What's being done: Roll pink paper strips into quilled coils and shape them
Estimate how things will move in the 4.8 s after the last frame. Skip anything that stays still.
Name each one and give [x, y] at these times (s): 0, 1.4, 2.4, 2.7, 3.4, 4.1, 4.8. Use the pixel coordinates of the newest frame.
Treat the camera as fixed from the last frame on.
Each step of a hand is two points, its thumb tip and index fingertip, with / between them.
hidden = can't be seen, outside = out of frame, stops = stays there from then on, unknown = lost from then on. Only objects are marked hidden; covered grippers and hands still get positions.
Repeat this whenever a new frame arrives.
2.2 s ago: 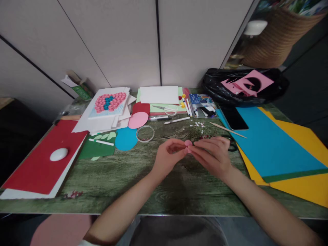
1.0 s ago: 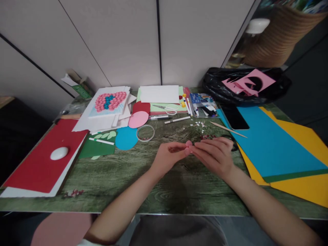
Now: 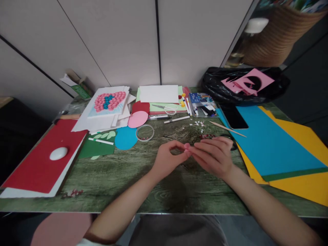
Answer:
small pink paper coil: [187, 146] [190, 146] [189, 151] [189, 152] [189, 154] [190, 151] [190, 155]
left hand: [191, 152]/[188, 151] [191, 153]/[191, 151] [188, 153]/[190, 154] [187, 153]/[189, 155] [186, 158]/[188, 156] [190, 154]/[190, 157] [192, 156]/[190, 161]
right hand: [193, 152]/[192, 149] [194, 151]/[193, 149] [193, 154]/[194, 153] [192, 154]/[192, 153] [190, 155]/[192, 154] [190, 154]/[192, 153] [190, 156]/[192, 159]

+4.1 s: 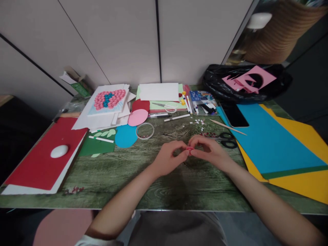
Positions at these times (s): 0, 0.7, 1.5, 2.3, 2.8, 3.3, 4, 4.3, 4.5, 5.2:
left hand: [190, 151]/[190, 155] [192, 154]/[190, 158] [189, 148]/[186, 149] [188, 153]/[186, 152] [186, 151]/[185, 150] [188, 150]/[189, 146] [187, 153]/[189, 149] stops

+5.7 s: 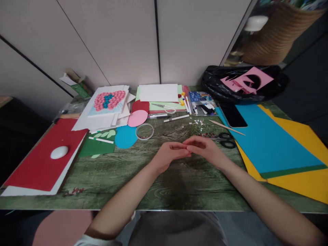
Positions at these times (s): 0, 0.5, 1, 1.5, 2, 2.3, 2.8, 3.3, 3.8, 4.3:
small pink paper coil: [187, 149] [185, 147] [185, 145] [186, 144] [181, 140] [177, 139] [180, 142] stops
pointed wooden stick: [228, 128] [228, 128] [228, 128] [228, 128] [228, 128] [226, 128] [223, 125] [198, 141] [198, 165] [200, 167]
left hand: [190, 152]/[190, 149] [188, 147]/[189, 147] [186, 147]/[188, 145] [189, 149]/[189, 144] [180, 139]/[183, 140] [178, 138]/[180, 138] [180, 140]/[181, 141] stops
right hand: [187, 148]/[184, 146] [186, 146]/[183, 143] [185, 147]/[182, 142] [187, 147]/[183, 142] [206, 129]/[205, 123] [220, 128]/[221, 125] [218, 122]/[219, 122] [196, 138]/[199, 132] [188, 152]/[187, 149] [190, 153]/[188, 150]

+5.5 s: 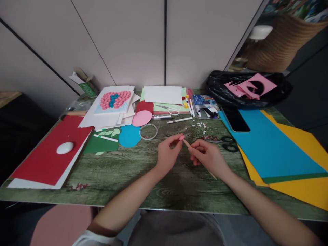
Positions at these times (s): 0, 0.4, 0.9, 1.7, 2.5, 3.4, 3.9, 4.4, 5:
small pink paper coil: [182, 138] [181, 138] [181, 137] [181, 137] [182, 140] [183, 141] [187, 145] [186, 143] [189, 147]
pointed wooden stick: [199, 160] [199, 161] [201, 158] [197, 161] [205, 151] [194, 159] [198, 164] [205, 160] [201, 140]
left hand: [183, 141]/[185, 136] [182, 141]/[184, 135] [182, 140]/[183, 135] [182, 139]/[183, 136] [183, 141]/[185, 139] [185, 143]/[185, 140] [188, 146]/[189, 144] [187, 144]/[188, 142] [193, 151]/[194, 146]
right hand: [189, 148]/[191, 151] [188, 147]/[188, 151] [191, 146]/[186, 149] [192, 146]/[185, 148] [203, 154]/[203, 152] [193, 162]/[190, 162] [193, 164]/[193, 164] [200, 164]/[204, 166] [190, 146]/[199, 144]

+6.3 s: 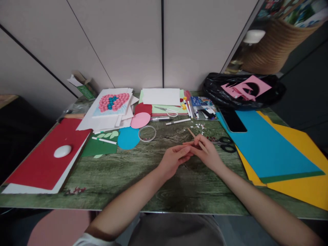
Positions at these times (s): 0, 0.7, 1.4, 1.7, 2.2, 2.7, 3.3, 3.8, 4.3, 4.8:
left hand: [191, 149]/[193, 148] [189, 147]/[191, 146] [189, 147]/[190, 148] [190, 149]/[190, 148] [186, 145]/[188, 145] [187, 146]/[190, 146] [188, 147]/[190, 147] [186, 147]/[190, 147] [186, 145]/[187, 143] [185, 144]/[184, 142]

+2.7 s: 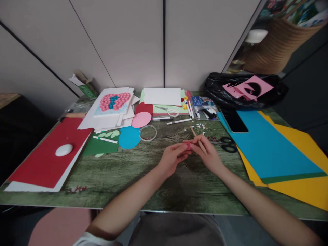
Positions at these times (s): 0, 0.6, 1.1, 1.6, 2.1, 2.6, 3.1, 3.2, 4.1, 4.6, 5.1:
small pink paper coil: [188, 146] [187, 147] [187, 146] [186, 144] [185, 144] [183, 145] [184, 146] [185, 146] [183, 144] [183, 144] [180, 142]
left hand: [188, 146]/[191, 146] [189, 147]/[191, 147] [187, 147]/[191, 147] [187, 145]/[188, 143] [186, 144]/[185, 142] [184, 144]/[185, 141] [185, 144]/[181, 139] [185, 145]/[181, 139] [183, 143]/[181, 140] [183, 142]/[180, 138] [182, 143]/[177, 138]

